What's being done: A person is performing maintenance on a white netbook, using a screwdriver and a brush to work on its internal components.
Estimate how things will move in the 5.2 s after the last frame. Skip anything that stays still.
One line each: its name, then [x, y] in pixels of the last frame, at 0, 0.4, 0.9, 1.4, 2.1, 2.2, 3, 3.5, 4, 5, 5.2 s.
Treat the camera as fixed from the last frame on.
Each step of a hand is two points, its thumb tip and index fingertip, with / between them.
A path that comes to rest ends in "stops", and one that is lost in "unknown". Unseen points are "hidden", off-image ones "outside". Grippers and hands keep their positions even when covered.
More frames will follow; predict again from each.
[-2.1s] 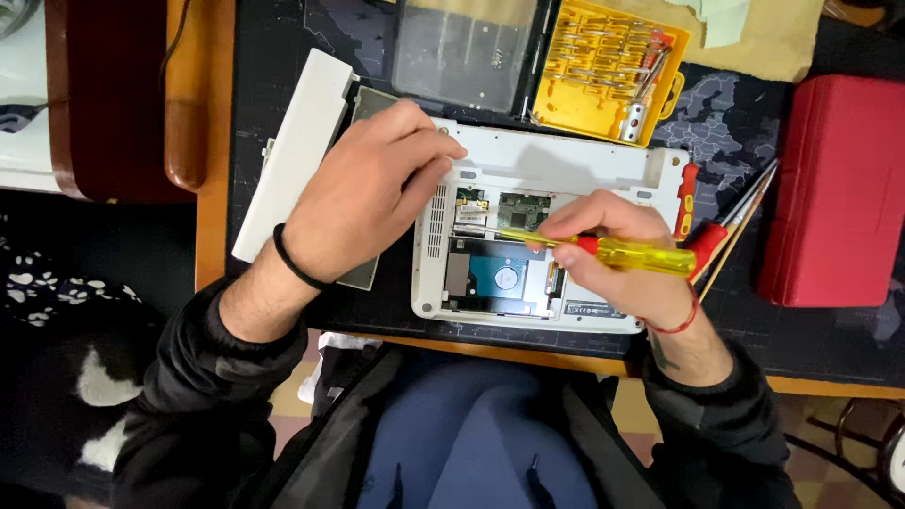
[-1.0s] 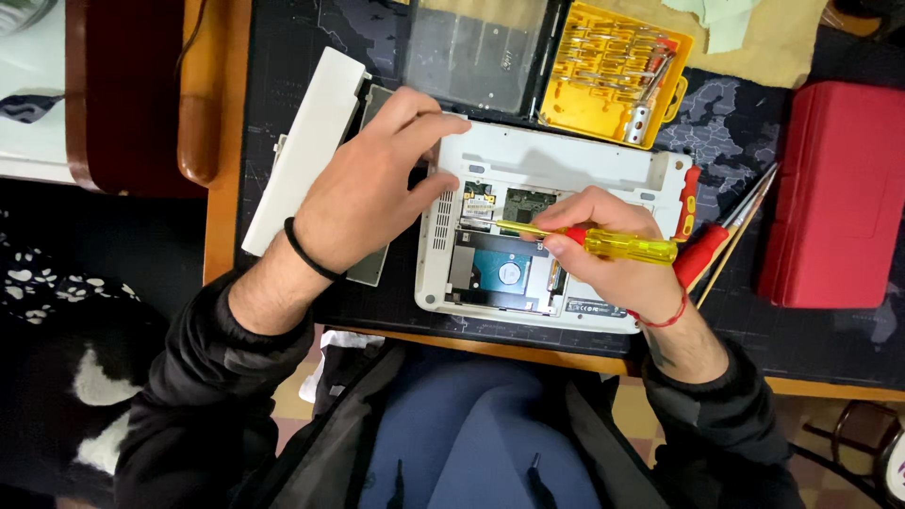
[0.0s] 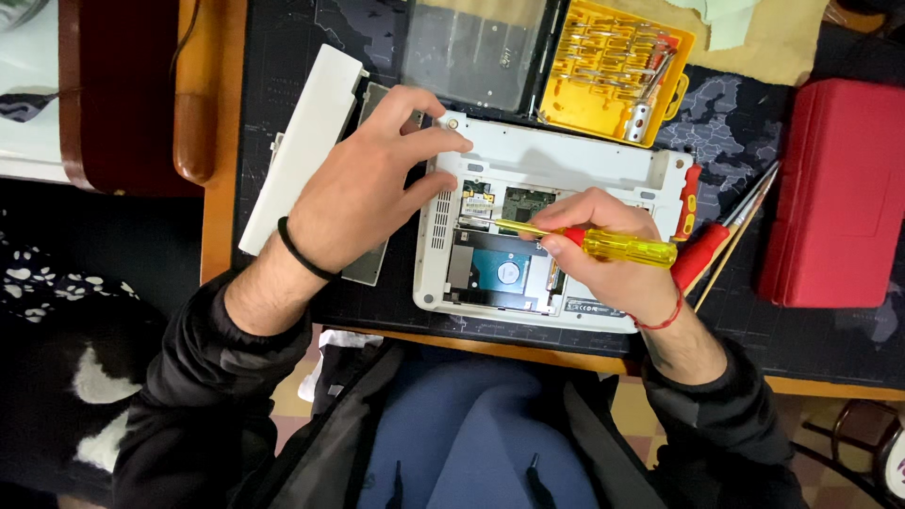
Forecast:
yellow and red screwdriver: [580, 238] [598, 236] [601, 237] [599, 236] [586, 240] [581, 241] [575, 236] [597, 237] [595, 239] [604, 248] [589, 238]
right hand: [545, 238]/[545, 227] [561, 234]/[567, 232] [564, 233]/[569, 236] [560, 233]/[569, 233] [554, 240]/[550, 230] [549, 240]/[547, 232] [543, 237]/[544, 228] [561, 234]/[568, 234] [555, 234]/[565, 235] [536, 230]/[542, 224] [523, 228]/[521, 218]

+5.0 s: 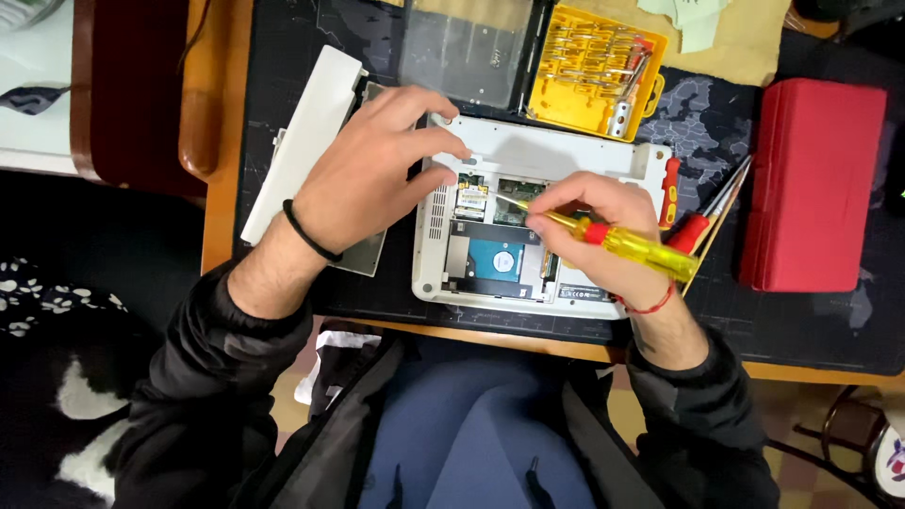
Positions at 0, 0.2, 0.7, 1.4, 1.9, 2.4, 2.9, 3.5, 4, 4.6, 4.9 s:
yellow and red screwdriver: [594, 232] [579, 222] [581, 215] [586, 218] [586, 215] [604, 210] [598, 206] [599, 206] [604, 206] stops
left hand: [451, 173]/[459, 160] [447, 172]/[461, 153] [443, 174]/[457, 158] [446, 180]/[460, 158] [444, 180]/[461, 160] [453, 180]/[461, 160] [468, 214]/[460, 184] [473, 201]/[485, 146] [477, 202]/[473, 166] [479, 199]/[474, 165] [482, 199]/[479, 163]
right hand: [529, 217]/[535, 211] [517, 214]/[515, 205] [511, 216]/[516, 206] [517, 220]/[519, 216] [514, 220]/[524, 218] [526, 210]/[534, 208] [529, 196]/[535, 190] [528, 201]/[536, 199] stops

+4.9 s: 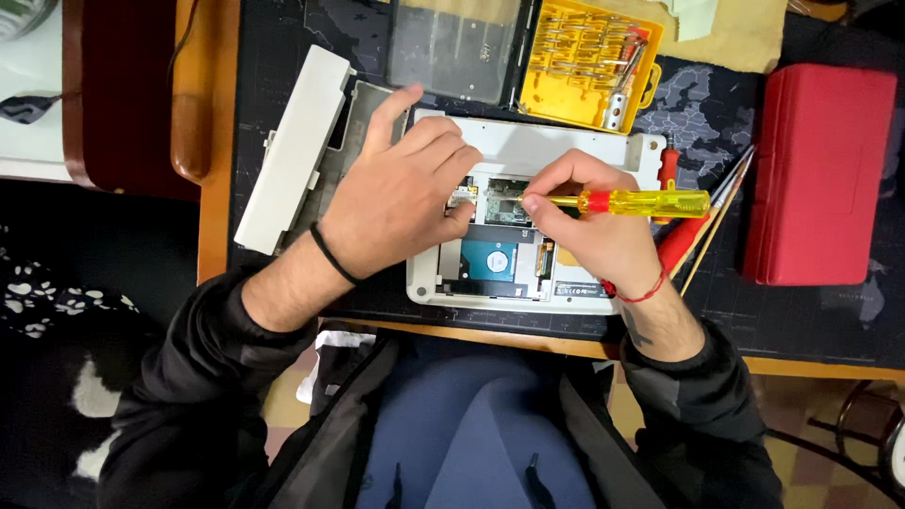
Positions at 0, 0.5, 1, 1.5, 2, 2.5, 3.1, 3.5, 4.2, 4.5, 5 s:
yellow and red screwdriver: [598, 201] [599, 202] [598, 202] [598, 201] [599, 201] [597, 170] [540, 120] [514, 125] [511, 96] stops
left hand: [473, 198]/[469, 162] [448, 196]/[472, 160] [470, 207]/[466, 163] [472, 197]/[460, 167] [461, 190]/[459, 164] [435, 141]/[436, 151] [436, 156]/[437, 148] [448, 185]/[441, 151] [442, 235]/[446, 158] stops
right hand: [526, 199]/[534, 199] [525, 199]/[535, 199] [525, 199]/[533, 199] [524, 199]/[533, 199] [524, 199]/[534, 199] [520, 189]/[521, 173] [492, 153]/[493, 158] [482, 162]/[480, 169] [478, 148]/[480, 155] stops

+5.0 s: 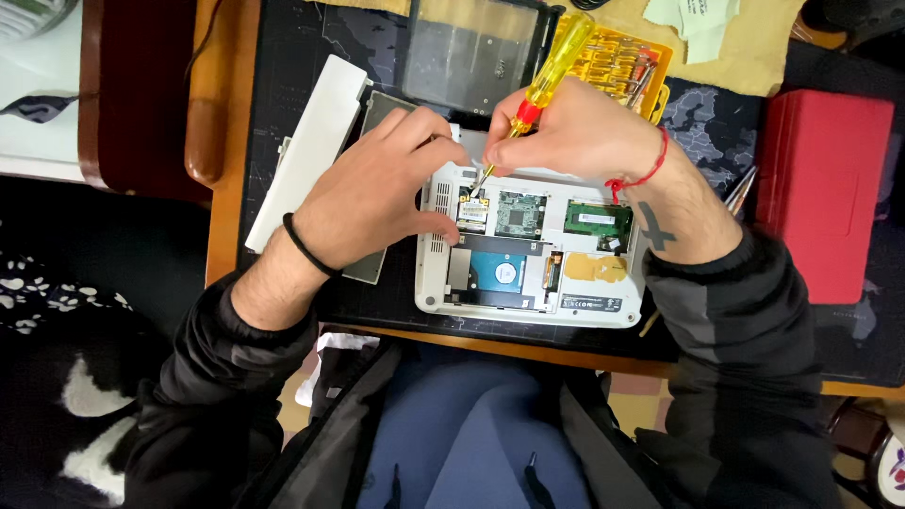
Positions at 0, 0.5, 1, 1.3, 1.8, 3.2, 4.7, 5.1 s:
yellow and red screwdriver: [530, 112] [557, 124] [551, 128] [553, 116] [529, 124] [602, 136] [623, 201] [594, 209]
left hand: [454, 240]/[461, 169] [461, 229]/[461, 171] [457, 238]/[462, 169] [457, 238]/[459, 169] [459, 238]/[460, 172] [458, 215]/[462, 170] [474, 210]/[476, 196] [477, 201]/[479, 194]
right hand: [497, 159]/[496, 166] [509, 158]/[510, 161] [507, 159]/[505, 165] [508, 152]/[506, 158] [492, 162]/[493, 169] [539, 162]/[532, 165] [604, 183]/[581, 193] [570, 203]/[551, 206]

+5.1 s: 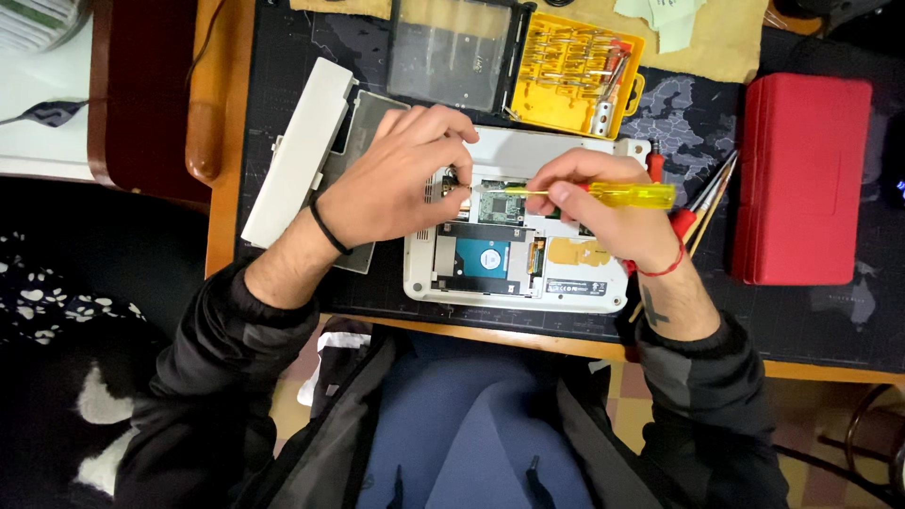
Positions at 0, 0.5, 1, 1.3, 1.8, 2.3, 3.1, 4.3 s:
yellow and red screwdriver: [573, 194] [563, 194] [597, 179] [612, 170] [582, 132] [541, 142] [682, 166] [385, 201]
small wireless card: [455, 197] [451, 194] [434, 168] [424, 164] [428, 177] [446, 193] stops
left hand: [461, 192]/[461, 183] [453, 204]/[447, 168] [439, 177]/[439, 161] [436, 158]/[445, 152] [462, 210]/[445, 189] [430, 141]/[425, 152] [427, 134]/[421, 145] [392, 217]/[376, 205]
right hand: [549, 189]/[532, 193] [543, 192]/[523, 193] [566, 189]/[565, 169] [613, 290]/[590, 141] [593, 149]/[570, 118] [546, 150]/[537, 135] [685, 178]/[705, 127] [655, 204]/[647, 194]

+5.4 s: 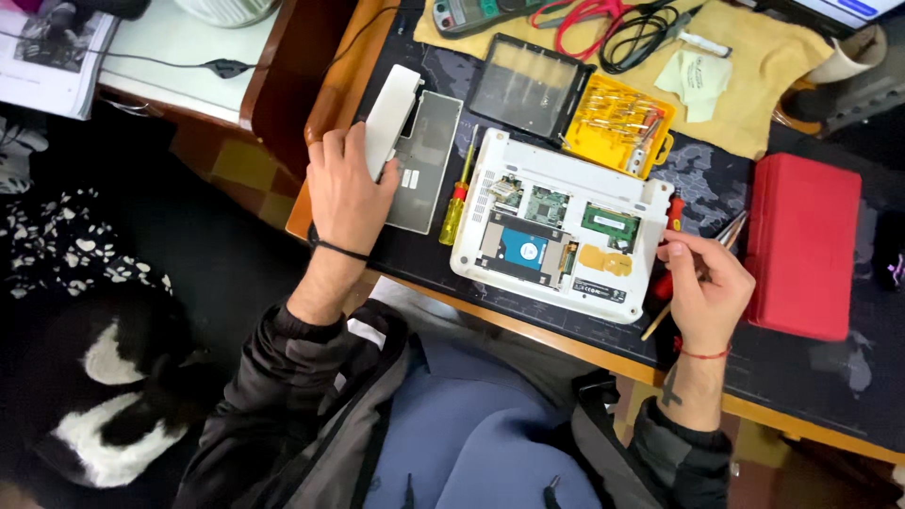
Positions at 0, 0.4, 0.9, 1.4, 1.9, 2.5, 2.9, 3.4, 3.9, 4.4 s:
thin wooden paintbrush: [727, 282] [727, 282] [727, 282] [727, 282] [727, 282] [727, 292] [761, 295] [680, 232] [658, 206] [638, 196]
left hand: [390, 165]/[361, 129] [391, 167]/[363, 130] [485, 171]/[495, 159] [483, 159]/[488, 166] [478, 158]/[483, 164] [473, 157]/[479, 162] [477, 160]/[489, 168] [513, 183]/[533, 163] [559, 201]/[566, 192] [491, 193]/[488, 178]
right hand: [679, 240]/[669, 235] [673, 240]/[664, 237] [676, 243]/[669, 238] [769, 285]/[770, 266] [722, 334]/[697, 316] [685, 329]/[680, 324] [754, 323]/[736, 315] [711, 251]/[723, 243] [621, 201]/[610, 196] [628, 189]/[611, 185]

